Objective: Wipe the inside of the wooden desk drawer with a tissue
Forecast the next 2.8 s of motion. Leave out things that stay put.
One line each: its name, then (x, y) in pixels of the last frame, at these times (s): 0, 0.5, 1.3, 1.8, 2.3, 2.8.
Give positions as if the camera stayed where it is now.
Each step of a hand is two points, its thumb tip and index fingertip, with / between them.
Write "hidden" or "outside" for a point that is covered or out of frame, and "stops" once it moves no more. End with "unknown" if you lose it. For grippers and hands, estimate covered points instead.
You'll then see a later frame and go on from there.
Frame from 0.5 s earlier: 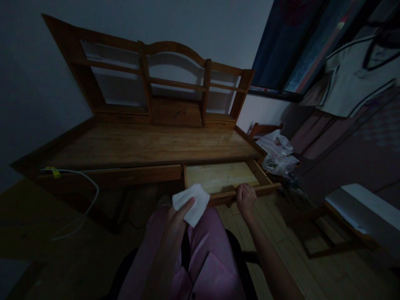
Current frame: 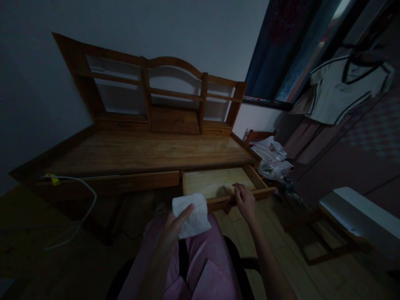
white tissue: hidden (206, 226) (242, 200) (222, 204) (196, 215) (203, 216)
right hand: (237, 189)/(233, 188) (212, 220)/(208, 217) (236, 208)/(241, 199) (216, 215)/(225, 202) (194, 227)/(200, 212) (200, 228)/(204, 212)

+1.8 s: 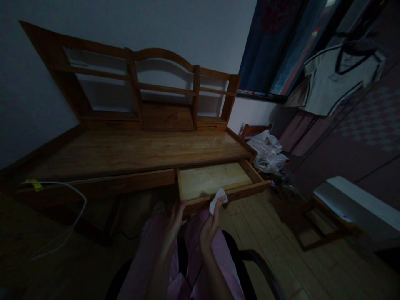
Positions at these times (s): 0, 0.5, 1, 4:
white tissue: (218, 201) (192, 214) (200, 214) hidden
right hand: (213, 212)/(221, 199) (191, 226)/(196, 210) (197, 226)/(201, 210) unknown

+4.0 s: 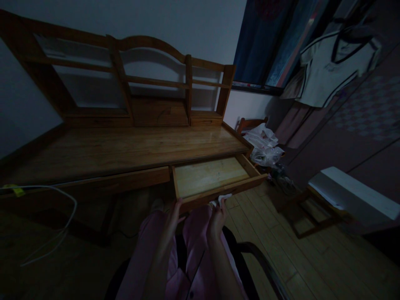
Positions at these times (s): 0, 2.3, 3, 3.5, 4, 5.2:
white tissue: hidden (206, 197) (207, 193) (209, 195) (249, 180) (246, 180)
left hand: (180, 199)/(180, 199) (178, 200)/(179, 198) (178, 199)/(180, 197) (178, 200)/(179, 198) (178, 201)/(179, 197) (177, 199)/(172, 196)

